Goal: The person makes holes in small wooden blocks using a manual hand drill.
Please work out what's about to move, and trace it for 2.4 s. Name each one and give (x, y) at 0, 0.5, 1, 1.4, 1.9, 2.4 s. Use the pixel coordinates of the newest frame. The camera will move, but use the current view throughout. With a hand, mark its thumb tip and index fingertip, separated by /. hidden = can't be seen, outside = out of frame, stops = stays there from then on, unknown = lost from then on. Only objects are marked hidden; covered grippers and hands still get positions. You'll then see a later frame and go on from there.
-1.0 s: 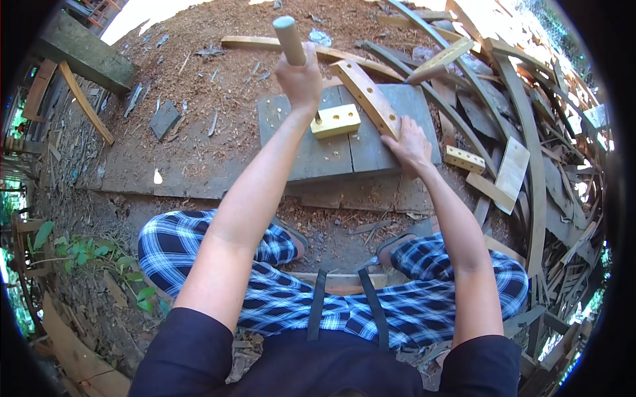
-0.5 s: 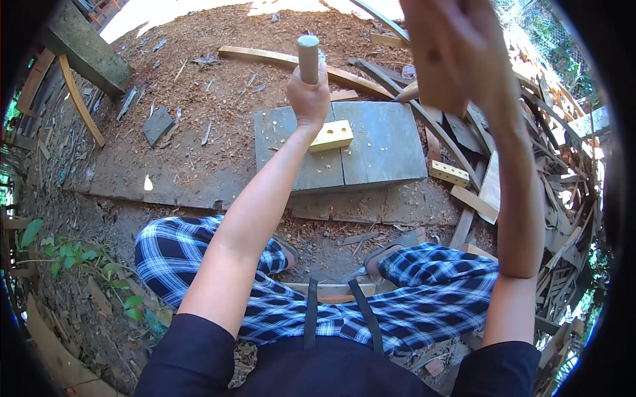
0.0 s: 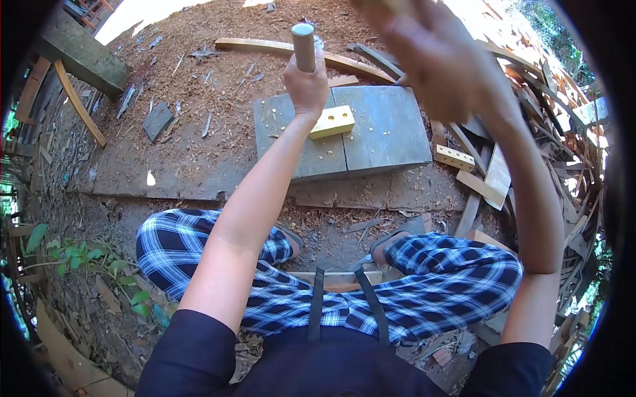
chisel with round wooden handle: (306, 69) (307, 71) (300, 65) (285, 72) (243, 123) (274, 78)
long curved wooden plank with holes: (402, 25) (378, 108) (382, 110) stops
left hand: (321, 53)/(318, 58) (322, 52)/(320, 66) (319, 47)/(313, 60) (295, 49)/(290, 62) (218, 108)/(231, 116) (271, 46)/(270, 66)
right hand: (379, 50)/(372, 3) (380, 133)/(394, 105) (334, 108)/(336, 109) (335, 109)/(336, 110) (331, 109)/(332, 108) (330, 98)/(331, 91)

